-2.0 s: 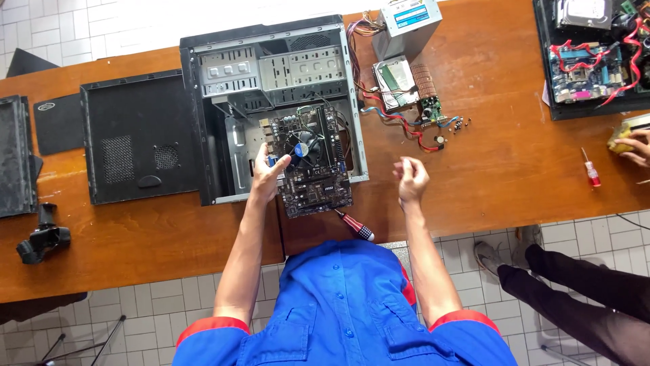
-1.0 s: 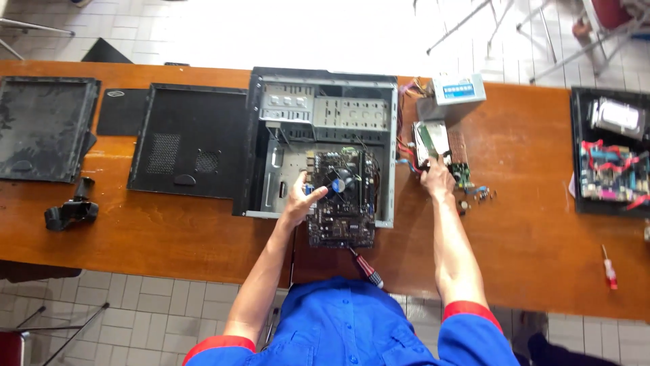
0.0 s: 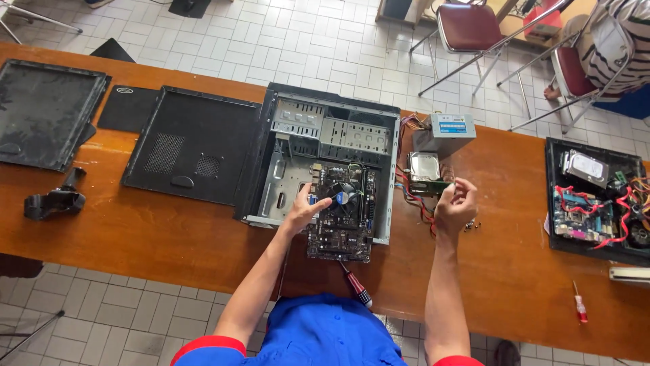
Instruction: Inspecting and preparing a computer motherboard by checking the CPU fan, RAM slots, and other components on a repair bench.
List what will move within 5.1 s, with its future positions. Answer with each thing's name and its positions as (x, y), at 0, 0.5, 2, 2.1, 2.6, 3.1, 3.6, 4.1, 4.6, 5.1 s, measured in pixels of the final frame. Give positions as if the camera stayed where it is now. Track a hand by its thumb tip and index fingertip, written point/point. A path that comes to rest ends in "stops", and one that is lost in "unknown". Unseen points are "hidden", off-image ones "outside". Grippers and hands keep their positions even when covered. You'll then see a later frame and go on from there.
black motherboard with CPU fan: (341, 212) (339, 211) (327, 210) stops
green RAM stick: (431, 186) (386, 171) (372, 199) (372, 199) (379, 200) (387, 203) (382, 205) (365, 195) (372, 166) (375, 170)
left hand: (328, 201)/(319, 190) (324, 198)/(314, 188) (309, 202)/(299, 189) stops
right hand: (452, 187)/(457, 181) (387, 194)/(388, 180) (371, 197)/(368, 197) (369, 199)/(367, 198) (382, 200)/(376, 194) (390, 207)/(385, 200) (382, 204)/(379, 201) (362, 195)/(363, 192) (355, 167)/(364, 168) (359, 168)/(363, 172)

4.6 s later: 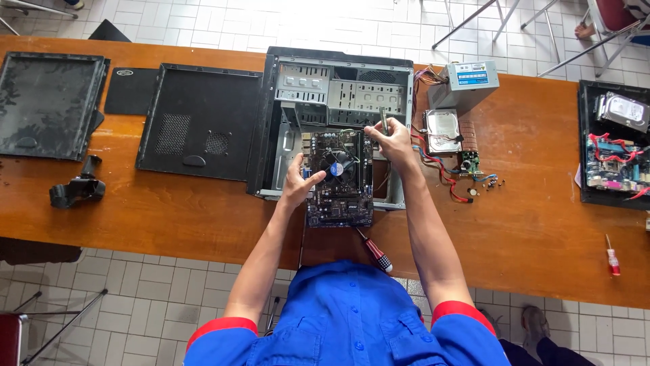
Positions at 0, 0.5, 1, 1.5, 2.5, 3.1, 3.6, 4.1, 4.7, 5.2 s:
green RAM stick: (384, 126) (388, 130) (373, 174) (369, 165) (369, 159) (368, 159) (367, 159) stops
right hand: (366, 130)/(375, 130) (370, 130)/(375, 134) (366, 189)/(369, 172) (369, 185)/(370, 173) (366, 155)/(372, 149) (365, 155)/(371, 150) (365, 155)/(371, 152) (364, 155)/(370, 154) (358, 154)/(366, 156) (373, 157)/(374, 145)

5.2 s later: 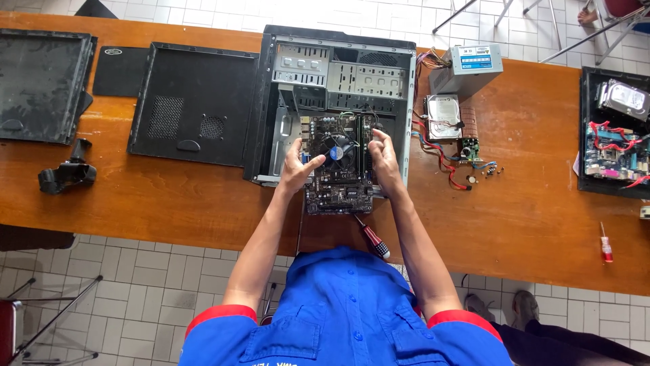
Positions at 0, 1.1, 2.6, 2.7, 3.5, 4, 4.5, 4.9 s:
right hand: (373, 142)/(375, 130) (370, 124)/(368, 122) (369, 169)/(366, 157) (372, 169)/(370, 159) (370, 171)/(369, 154) (355, 179)/(358, 153) (362, 186)/(352, 116) (364, 182)/(346, 125)

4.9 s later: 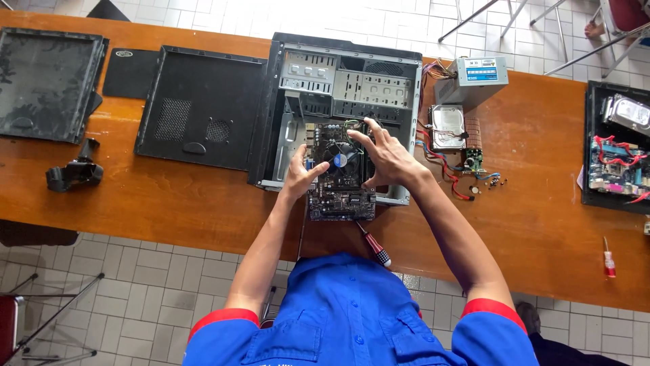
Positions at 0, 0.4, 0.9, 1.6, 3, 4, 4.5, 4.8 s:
black motherboard with CPU fan: (341, 170) (341, 170) (342, 170) (342, 171) (353, 179) (343, 172) (362, 167) (367, 165)
green RAM stick: (365, 151) (365, 153) (366, 153) (366, 151) (386, 156) (379, 147) (396, 144) (396, 141)
left hand: (322, 165)/(313, 151) (322, 165)/(313, 151) (325, 163)/(310, 147) (321, 163)/(312, 150) (348, 177)/(332, 152) (336, 168)/(320, 141) (355, 162)/(334, 138) (362, 164)/(337, 138)
right hand: (367, 190)/(350, 133) (368, 188)/(350, 139) (365, 190)/(348, 138) (344, 183)/(360, 120) (370, 171)/(404, 141) (364, 161)/(398, 134) (376, 162)/(413, 132) (373, 161)/(417, 125)

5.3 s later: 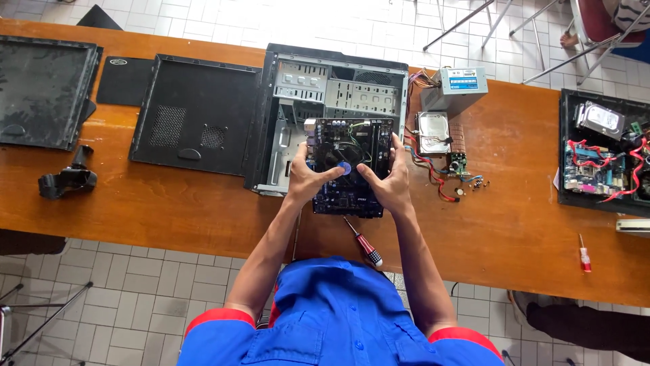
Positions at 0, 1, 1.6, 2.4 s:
black motherboard with CPU fan: (349, 168) (311, 173) (336, 164) (348, 164)
green RAM stick: (376, 146) (291, 149) (336, 140) (375, 142)
left hand: (344, 167)/(320, 147) (306, 157)/(339, 150) (311, 151)/(318, 142) (341, 161)/(319, 147)
right hand: (361, 165)/(394, 131) (372, 166)/(338, 159) (370, 163)/(356, 148) (356, 156)/(371, 156)

